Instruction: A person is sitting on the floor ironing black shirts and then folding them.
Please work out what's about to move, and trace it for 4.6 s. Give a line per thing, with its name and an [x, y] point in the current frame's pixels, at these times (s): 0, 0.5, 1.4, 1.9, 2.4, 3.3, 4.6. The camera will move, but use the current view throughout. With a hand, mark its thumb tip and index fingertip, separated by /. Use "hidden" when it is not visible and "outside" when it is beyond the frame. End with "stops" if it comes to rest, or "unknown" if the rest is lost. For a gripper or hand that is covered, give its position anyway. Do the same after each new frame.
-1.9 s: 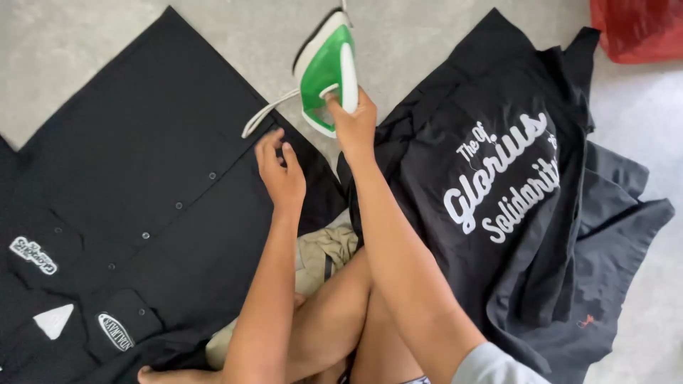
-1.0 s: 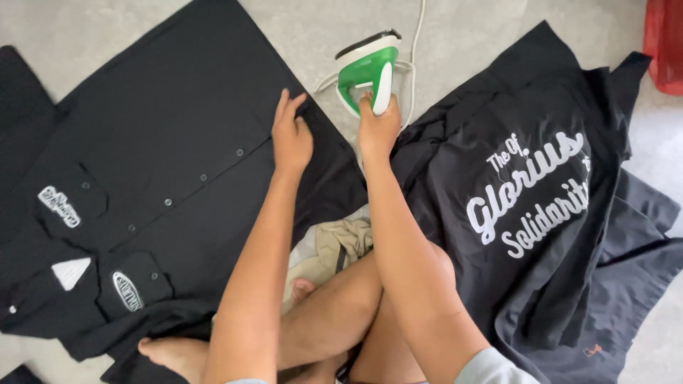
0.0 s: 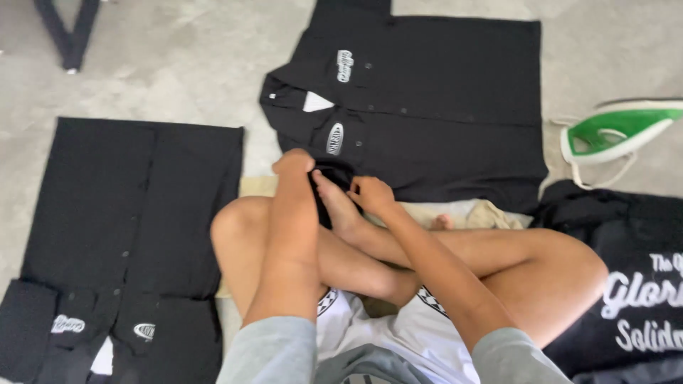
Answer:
black button-up shirt with chest patches: [416, 112] [409, 110] [395, 106] [395, 108] [390, 98] [404, 83] [406, 84]
left hand: [306, 159]/[299, 162] [314, 171]/[310, 168] [315, 126]/[305, 137] [306, 139]/[280, 132] [324, 121]/[314, 101] [343, 49]/[329, 36] [321, 122]/[313, 126]
right hand: [352, 195]/[356, 195] [352, 210]/[348, 198] [347, 146]/[349, 155] [399, 175]/[401, 178] [449, 154]/[466, 139] [464, 79]/[485, 62] [378, 147]/[378, 149]

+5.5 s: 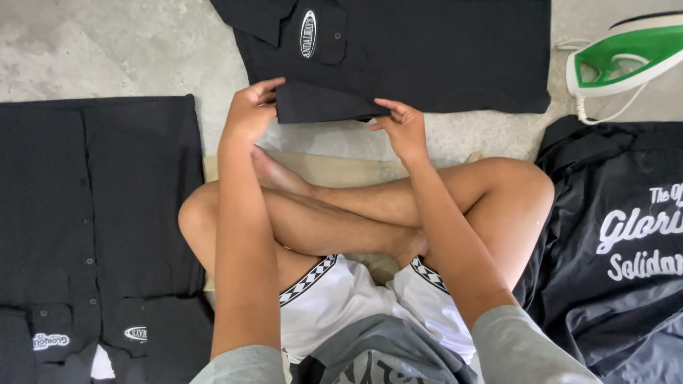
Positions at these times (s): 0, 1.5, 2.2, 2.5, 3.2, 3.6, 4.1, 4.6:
black button-up shirt with chest patches: [400, 48] [379, 56] [362, 44] [363, 41] [367, 45] [364, 43] [362, 47] [380, 73]
left hand: [273, 116]/[283, 81] [270, 94]/[254, 93] [361, 119]/[361, 106] [354, 127]/[354, 114] [356, 134]/[356, 120] [356, 129]/[356, 116] [350, 138]/[353, 115] [246, 138]/[239, 135]
right hand: [380, 121]/[378, 101] [350, 121]/[358, 103] [514, 109]/[528, 109] [513, 108]/[514, 118] [516, 104]/[514, 108] [516, 120]/[515, 122] [423, 144]/[419, 124] [380, 157]/[376, 151]

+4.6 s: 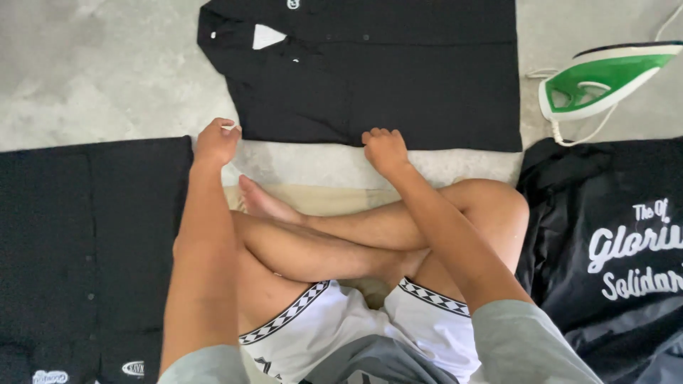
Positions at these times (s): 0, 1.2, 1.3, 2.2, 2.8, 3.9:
black button-up shirt with chest patches: [368, 62] [354, 81] [353, 76] [357, 87] [358, 91] [352, 87]
left hand: [239, 130]/[233, 127] [262, 120]/[262, 127] [255, 114]/[256, 123] [290, 138]/[291, 109] [299, 146]/[295, 114] [313, 124]/[317, 93]
right hand: [371, 146]/[367, 140] [348, 110]/[351, 108] [346, 102]/[347, 91] [322, 131]/[327, 100] [346, 108]/[348, 101] [337, 107]/[327, 104]

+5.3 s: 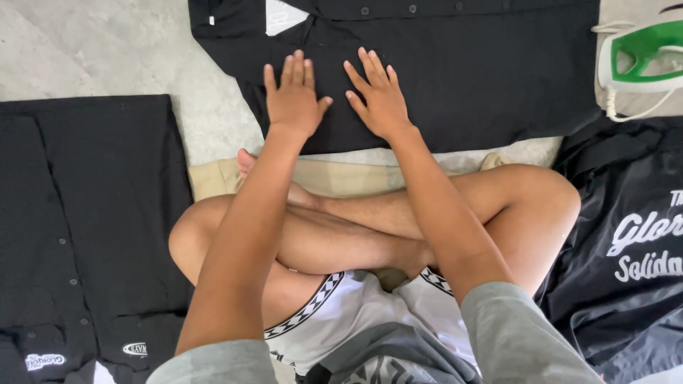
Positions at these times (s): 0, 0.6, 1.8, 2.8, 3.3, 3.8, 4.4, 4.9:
black button-up shirt with chest patches: [411, 53] [410, 55] [414, 45] [410, 35] [420, 16] [411, 15] outside outside
left hand: [326, 98]/[304, 61] [321, 98]/[318, 81] [299, 68]/[290, 79] [279, 104]/[268, 94] [267, 111]/[249, 102] [284, 103]/[264, 66] [255, 76]/[229, 66] [267, 59]/[241, 18]
right hand: [350, 94]/[347, 64] [352, 95]/[349, 65] [328, 114]/[320, 81] [354, 102]/[357, 93] [378, 95]/[377, 90] [361, 108]/[359, 95] [370, 120]/[369, 87] [356, 121]/[358, 77]

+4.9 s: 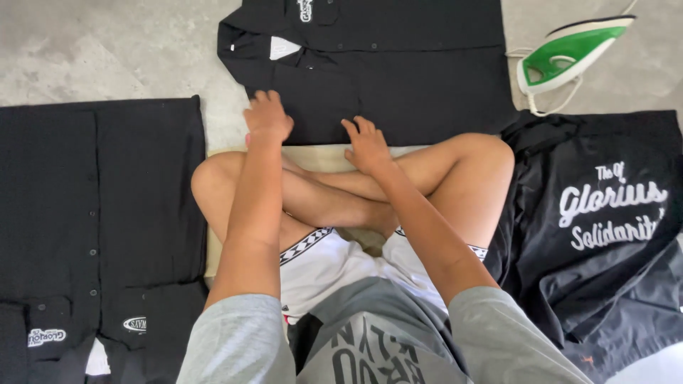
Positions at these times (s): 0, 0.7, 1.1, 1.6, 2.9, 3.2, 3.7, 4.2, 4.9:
black button-up shirt with chest patches: [374, 62] [385, 85] [398, 91] [397, 41] outside outside outside outside outside
left hand: [284, 117]/[269, 95] [335, 141]/[320, 127] [338, 149]/[324, 130] [324, 74]/[313, 55] outside outside outside/[318, 19] [328, 3]/[318, 23] outside
right hand: [347, 153]/[346, 122] [350, 165]/[357, 129] [354, 137]/[360, 100] [349, 99]/[359, 63] outside outside outside outside outside

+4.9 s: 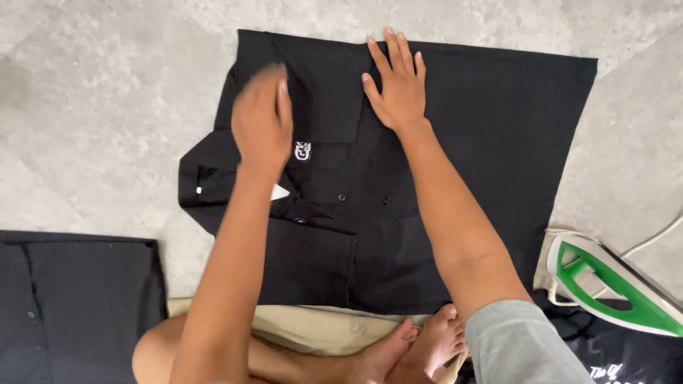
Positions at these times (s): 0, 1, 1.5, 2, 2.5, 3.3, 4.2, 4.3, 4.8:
black button-up shirt with chest patches: [390, 187] [409, 186] [410, 195] [410, 190] [418, 219] [402, 296] [426, 238] [422, 242] [415, 237]
left hand: [283, 87]/[282, 71] [261, 32]/[252, 46] [284, 44]/[278, 28] [290, 63]/[259, 22] [364, 156]/[359, 116] [295, 277]/[293, 253] [286, 267]/[259, 259] [278, 275]/[257, 271] [281, 261]/[273, 257]
right hand: [367, 77]/[371, 39] [370, 47]/[371, 41] [348, 62]/[354, 39] [500, 100]/[530, 72] [409, 174]/[439, 141] [320, 308]/[332, 284] [309, 307]/[307, 295] [306, 303]/[304, 292] [316, 312]/[301, 303]

